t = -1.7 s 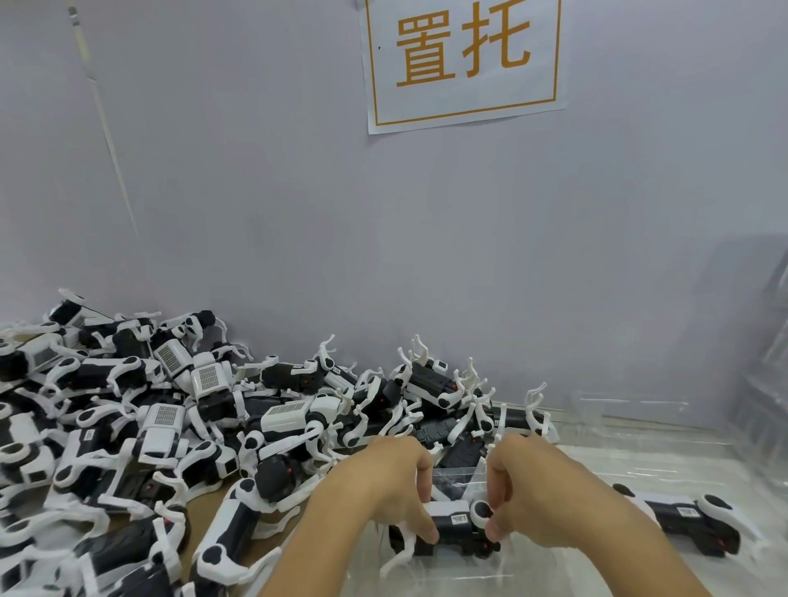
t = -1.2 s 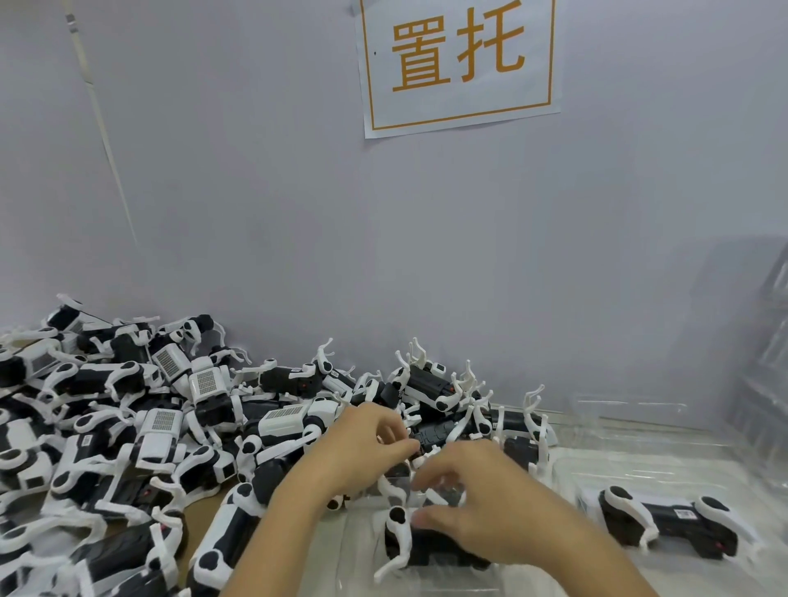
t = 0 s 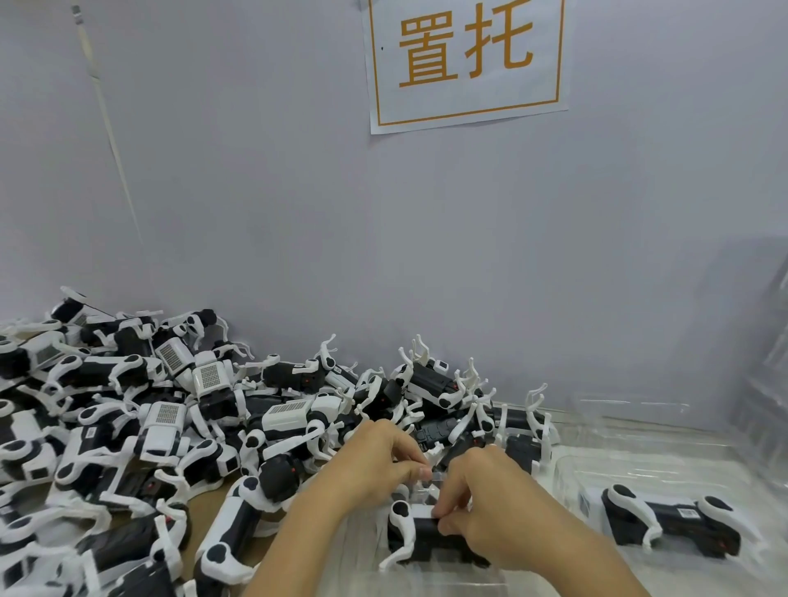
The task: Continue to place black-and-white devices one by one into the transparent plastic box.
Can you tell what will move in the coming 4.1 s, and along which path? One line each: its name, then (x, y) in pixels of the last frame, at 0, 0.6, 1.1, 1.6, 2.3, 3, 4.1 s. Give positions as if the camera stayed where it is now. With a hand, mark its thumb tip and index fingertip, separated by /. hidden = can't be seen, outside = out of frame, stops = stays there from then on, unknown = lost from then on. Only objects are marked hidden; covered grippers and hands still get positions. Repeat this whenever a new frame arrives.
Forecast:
black-and-white robot dog device: (436, 535) (444, 532) (471, 523) (478, 527) (518, 546) (516, 545) (551, 537)
clear plastic tray: (437, 564) (446, 557) (458, 558) (461, 571) (501, 591) (513, 589) (558, 580)
left hand: (432, 467)/(431, 470) (473, 496)/(467, 446) (500, 591)/(504, 485) outside/(515, 491) outside/(557, 505) outside/(532, 477) outside/(562, 473)
right hand: (435, 520)/(424, 512) (489, 427)/(476, 428) (492, 428)/(478, 430) (548, 415)/(532, 412) (586, 511)/(565, 459) (568, 453)/(553, 429) (557, 425)/(538, 406)

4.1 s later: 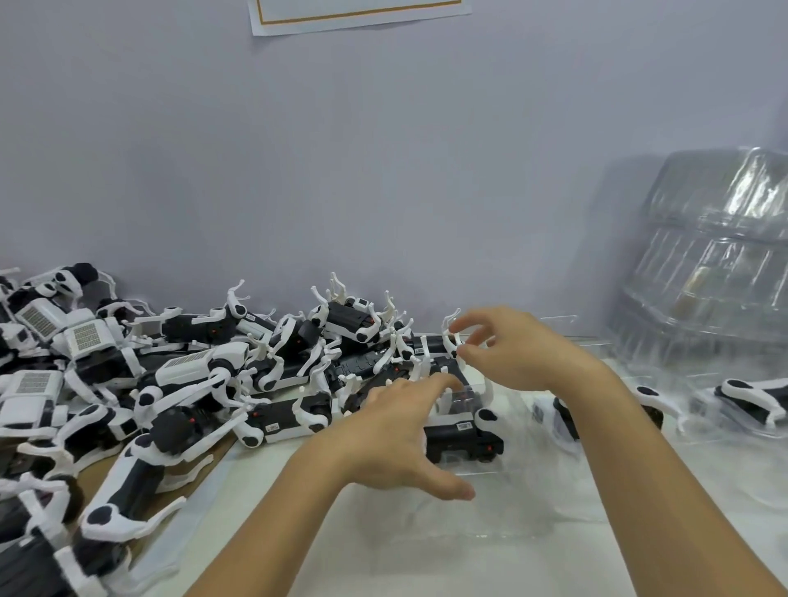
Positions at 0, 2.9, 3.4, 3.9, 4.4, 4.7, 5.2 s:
black-and-white robot dog device: (451, 439) outside outside outside outside outside hidden
clear plastic tray: (456, 474) outside outside outside outside outside hidden
clear plastic tray: (560, 330) (560, 330) (560, 330) (551, 333) (544, 335) (546, 322) (475, 257)
left hand: (471, 495)/(463, 384) (746, 496)/(673, 493) outside/(783, 535) (604, 446)/(609, 451) (508, 332)/(488, 345) (509, 315)/(498, 328) (412, 262)/(384, 265)

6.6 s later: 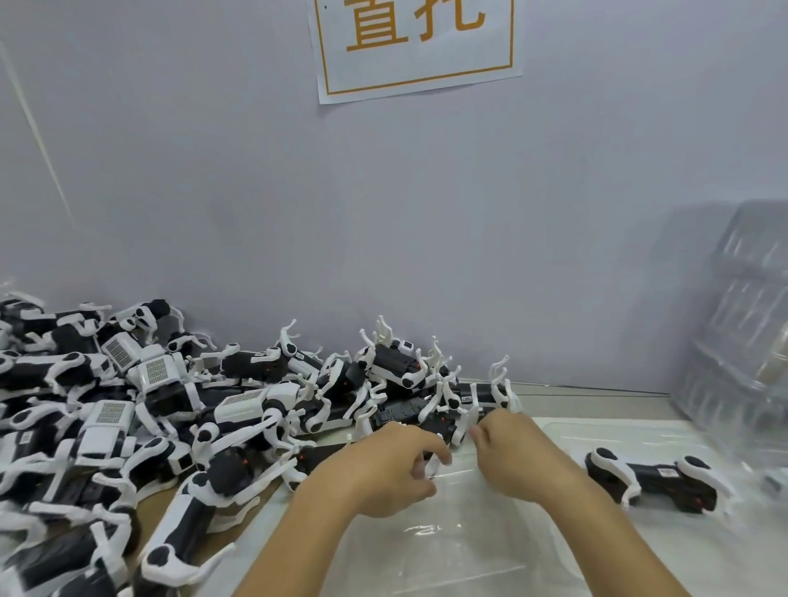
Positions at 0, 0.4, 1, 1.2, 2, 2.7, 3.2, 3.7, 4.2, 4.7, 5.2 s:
black-and-white robot dog device: (483, 425) (516, 385) (443, 356) (438, 332) (421, 394) (423, 401) (437, 429) (414, 411) (424, 459) (417, 485) (416, 487)
clear plastic tray: (437, 523) (446, 526) (442, 548) (442, 548) (442, 548) (442, 548) (442, 548) (442, 556) stops
left hand: (436, 478)/(454, 458) (446, 465)/(466, 435) (451, 390)/(427, 328) (450, 359)/(422, 313) (437, 371)/(393, 387) (391, 349)/(402, 353) (354, 464)/(365, 448) (364, 471)/(376, 466) (361, 476)/(376, 472) (361, 469)/(382, 466) (379, 466)/(391, 461)
right hand: (480, 429)/(490, 450) (528, 343)/(509, 327) (508, 331)/(479, 318) (507, 324)/(489, 317) (412, 412)/(412, 387) (424, 406)/(417, 393) (429, 435)/(431, 430) (410, 425)/(410, 406) (420, 476)/(411, 437) (416, 502)/(406, 464) (412, 504)/(401, 464)

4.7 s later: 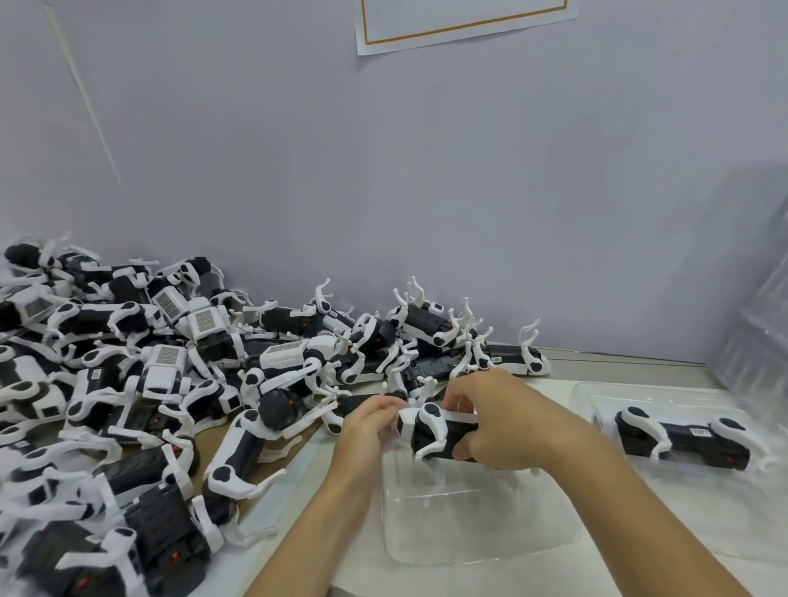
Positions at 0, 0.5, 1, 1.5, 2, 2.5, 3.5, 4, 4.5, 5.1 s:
black-and-white robot dog device: (449, 431) (448, 432) (444, 437) (444, 442) (446, 445) (447, 443) (464, 442) (466, 447) (462, 441) (445, 449)
left hand: (396, 414)/(416, 412) (414, 411)/(425, 408) (408, 434)/(417, 412) (406, 441)/(417, 411) (406, 443)/(418, 412) (449, 449)/(431, 427) (456, 456)/(437, 432) (423, 398)/(419, 393) (396, 400)/(413, 400) (394, 411)/(409, 401)
right hand: (449, 445)/(440, 412) (446, 447)/(435, 412) (448, 450)/(431, 425) (444, 452)/(436, 419) (449, 456)/(433, 417) (447, 456)/(432, 419) (484, 426)/(494, 415) (489, 430)/(496, 420) (484, 415)/(479, 403) (405, 465)/(400, 422)

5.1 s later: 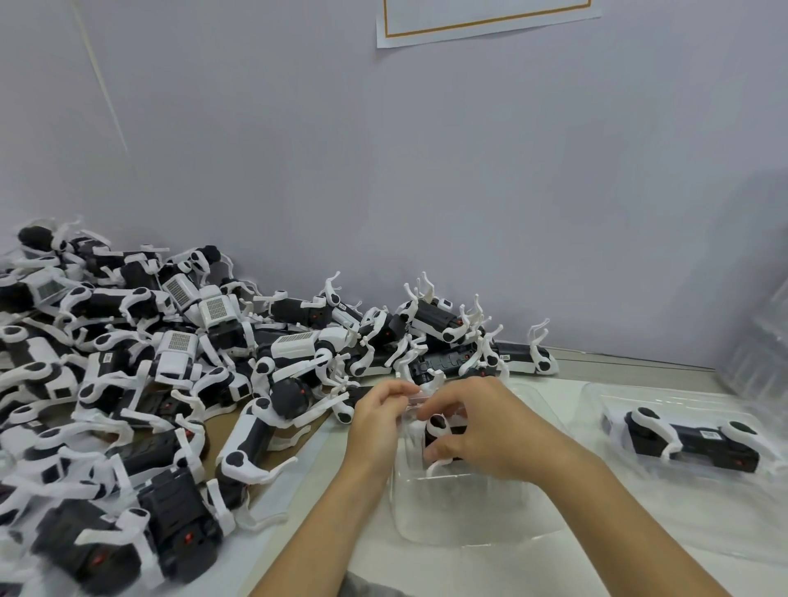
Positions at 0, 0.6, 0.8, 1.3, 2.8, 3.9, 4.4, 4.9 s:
black-and-white robot dog device: (456, 443) (476, 441) (476, 442) (465, 441) (480, 442) (514, 385) (478, 354) (448, 331)
clear plastic tray: (480, 474) (486, 471) (486, 470) (487, 474) (487, 475) (529, 390) (499, 372) (469, 330)
left hand: (404, 405)/(420, 395) (414, 403)/(420, 394) (414, 405)/(423, 395) (410, 412)/(423, 397) (433, 399)/(406, 416) (526, 457)/(524, 368) (486, 437)/(480, 359) (486, 375)/(452, 320)
right hand: (416, 457)/(411, 415) (481, 393)/(474, 378) (497, 423)/(494, 382) (429, 435)/(424, 415) (505, 406)/(512, 381) (572, 297)/(552, 297) (508, 345)/(513, 295) (568, 293)/(542, 273)

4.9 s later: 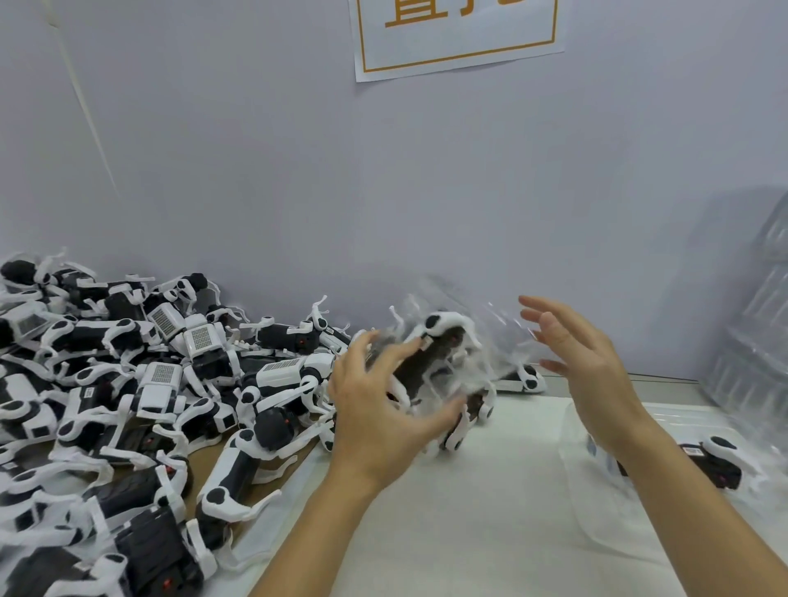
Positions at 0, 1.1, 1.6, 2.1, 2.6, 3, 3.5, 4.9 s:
black-and-white robot dog device: (428, 357) (384, 339) (398, 328) (425, 343) (460, 377) (455, 390) (451, 414) (416, 348)
clear plastic tray: (449, 354) (374, 350) (386, 334) (445, 341) (463, 382) (459, 395) (456, 422) (421, 348)
left hand: (466, 400)/(433, 345) (320, 341)/(404, 349) (355, 324)/(399, 326) (466, 397)/(417, 347) (493, 443)/(447, 333) (487, 456)/(450, 344) (485, 480)/(454, 381) (408, 352)/(408, 339)
right hand: (543, 316)/(519, 296) (460, 381)/(460, 369) (465, 365)/(449, 350) (548, 299)/(532, 279) (447, 398)/(447, 356) (441, 405)/(433, 375) (444, 426)/(420, 398) (562, 302)/(519, 296)

